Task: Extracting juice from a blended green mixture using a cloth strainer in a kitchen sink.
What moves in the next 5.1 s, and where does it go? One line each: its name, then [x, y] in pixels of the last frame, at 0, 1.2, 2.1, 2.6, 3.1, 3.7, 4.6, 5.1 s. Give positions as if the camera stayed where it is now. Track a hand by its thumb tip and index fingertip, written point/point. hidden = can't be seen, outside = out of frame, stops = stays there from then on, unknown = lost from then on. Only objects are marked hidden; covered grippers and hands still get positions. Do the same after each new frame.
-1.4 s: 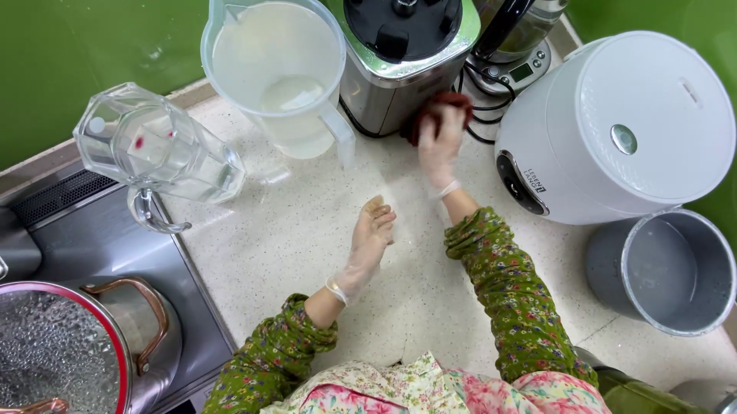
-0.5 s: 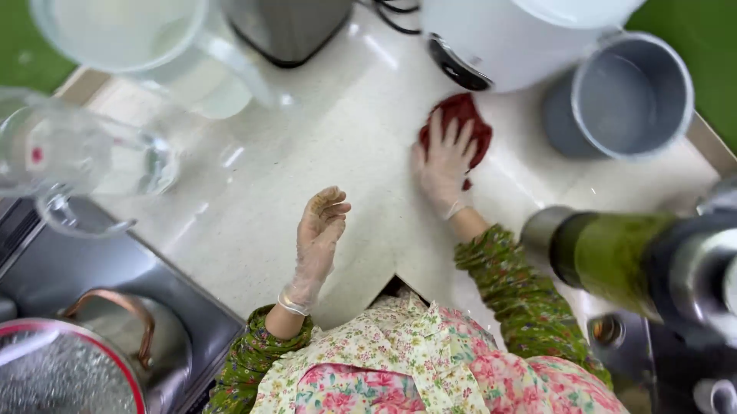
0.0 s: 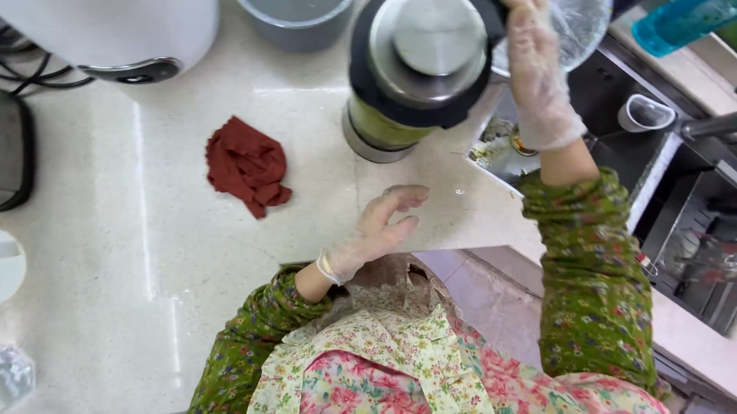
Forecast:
blender jar with black handle: [397, 106] [379, 140] [507, 125] [597, 129] [583, 132] stops
round black and steel blender lid: [424, 52] [411, 84] [622, 129] [585, 129] [583, 135] stops
olive-stained straining cloth: hidden hidden [567, 204] [567, 204] [570, 210] [597, 177] [594, 178] [614, 167]
left hand: [409, 222]/[421, 189] [413, 193]/[405, 202] [517, 152]/[519, 128] [617, 129]/[619, 112] [603, 122]/[603, 108] [608, 126]/[606, 113] [628, 141]/[617, 122] [631, 144]/[622, 124]
right hand: [524, 9]/[504, 3] [479, 136]/[438, 69] [631, 147]/[650, 116] [599, 149]/[613, 135] [596, 186]/[600, 175] [591, 180]/[599, 163] [627, 212]/[630, 202] [651, 187]/[660, 172]

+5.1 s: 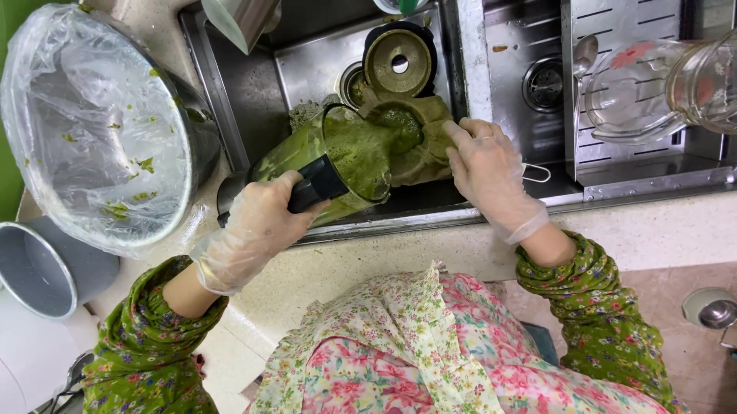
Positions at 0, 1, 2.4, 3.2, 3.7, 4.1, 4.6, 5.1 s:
blender jar with black handle: [313, 170] [308, 193] [145, 313] [161, 307] stops
olive-stained straining cloth: [412, 138] [403, 138] [421, 129] [395, 145] [403, 152] [407, 153] [401, 161] [405, 156]
left hand: [326, 204]/[303, 188] [316, 230]/[285, 212] [174, 373]/[160, 378] [359, 111]/[373, 76] [366, 184]/[355, 161] [356, 171]/[352, 170] [381, 194]/[354, 153] [370, 179]/[367, 171]
right hand: [452, 153]/[449, 125] [450, 156]/[445, 134] [421, 70]/[412, 94] [390, 123]/[369, 110] [433, 178]/[408, 115] [436, 163]/[443, 141] [423, 189]/[392, 137] [420, 144]/[424, 138]

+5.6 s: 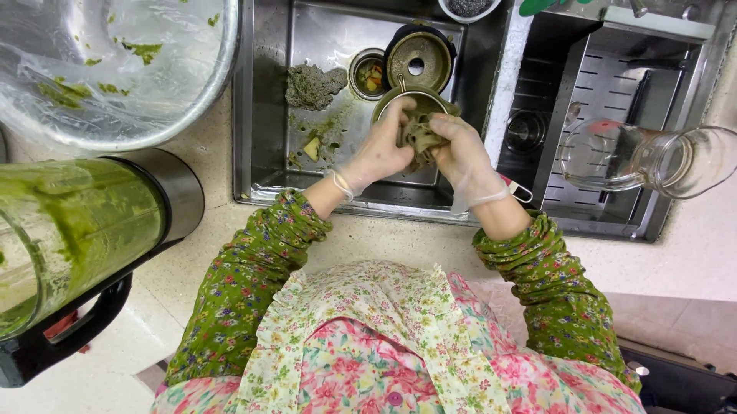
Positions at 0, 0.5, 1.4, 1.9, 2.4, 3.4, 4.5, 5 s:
olive-stained straining cloth: [421, 132] [413, 128] [417, 124] [444, 119] [435, 112] [446, 97] [452, 104] [446, 104]
left hand: [411, 147]/[410, 115] [402, 130]/[410, 124] [423, 142]/[418, 113] [406, 173]/[411, 121] [423, 157]/[419, 79] [430, 137]/[425, 95] [387, 161]/[401, 155] [319, 120]/[321, 104]
right hand: [438, 121]/[435, 113] [420, 157]/[427, 88] [392, 162]/[416, 84] [433, 103]/[417, 88] [434, 108]/[426, 90] [426, 90]/[433, 78] [430, 101]/[435, 86] [430, 103]/[427, 81]

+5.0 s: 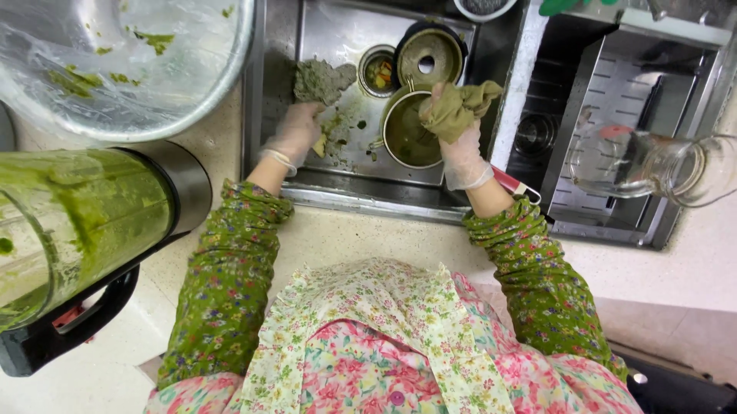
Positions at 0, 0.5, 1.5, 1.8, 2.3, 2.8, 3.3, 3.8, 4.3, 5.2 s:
olive-stained straining cloth: [457, 109] [461, 119] [446, 120] [447, 117] [446, 109] [442, 117] [448, 114] [442, 110] [433, 123] [435, 111]
left hand: [330, 122]/[332, 106] [436, 162]/[441, 120] [418, 138]/[425, 106] [437, 153]/[436, 113] [442, 154]/[435, 128] [432, 145]/[430, 107] [437, 157]/[455, 110] [445, 145]/[440, 123] [419, 141]/[430, 115] [444, 142]/[435, 127]
right hand: [441, 108]/[439, 86] [431, 104]/[425, 123] [428, 107]/[409, 100] [423, 114]/[414, 106] [420, 108]/[420, 104] [443, 94]/[429, 78] [413, 119]/[411, 107] [416, 101]/[417, 101] [454, 97]/[421, 107] [416, 93]/[415, 120]

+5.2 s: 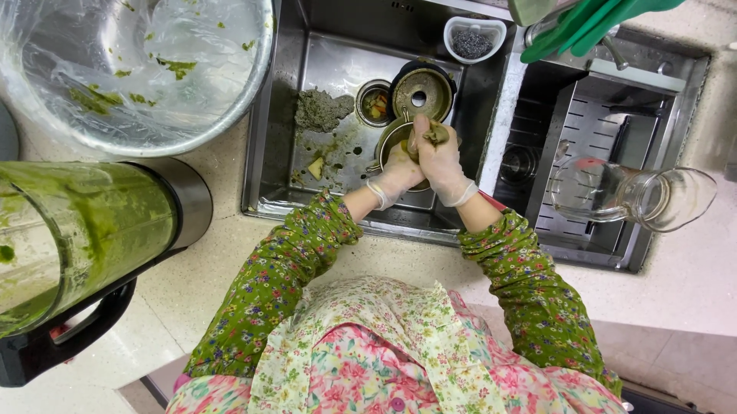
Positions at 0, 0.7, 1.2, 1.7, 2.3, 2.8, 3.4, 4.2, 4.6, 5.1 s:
olive-stained straining cloth: [431, 137] [442, 146] [436, 130] [440, 133] [443, 125] [440, 124] [434, 155] [434, 156] [429, 160] [428, 155]
left hand: [438, 166]/[429, 152] [438, 171]/[438, 169] [440, 168]/[431, 155] [438, 171]/[435, 162] [442, 182]/[434, 172] [437, 159]/[430, 133] [449, 180]/[431, 177] [445, 160]/[437, 183] [443, 175]/[433, 174] [426, 169]/[422, 169]
right hand: [415, 119]/[413, 144] [435, 127]/[408, 120] [414, 114]/[406, 129] [429, 128]/[408, 106] [425, 108]/[418, 133] [437, 112]/[450, 85] [426, 113]/[416, 128] [462, 135]/[418, 112] [431, 107]/[419, 129] [447, 113]/[434, 127]

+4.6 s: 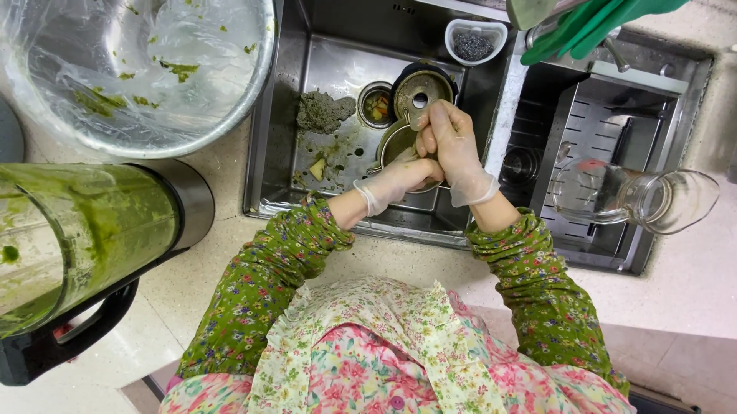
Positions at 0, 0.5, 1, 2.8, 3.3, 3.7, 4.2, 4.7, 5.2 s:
olive-stained straining cloth: [428, 159] [428, 153] [422, 115] outside outside outside [103, 2] outside outside
left hand: [443, 174]/[433, 172] [427, 168]/[423, 168] [405, 110]/[413, 91] unknown
right hand: [431, 105]/[419, 127] [447, 111]/[434, 126] [445, 109]/[419, 92] outside outside outside outside outside outside

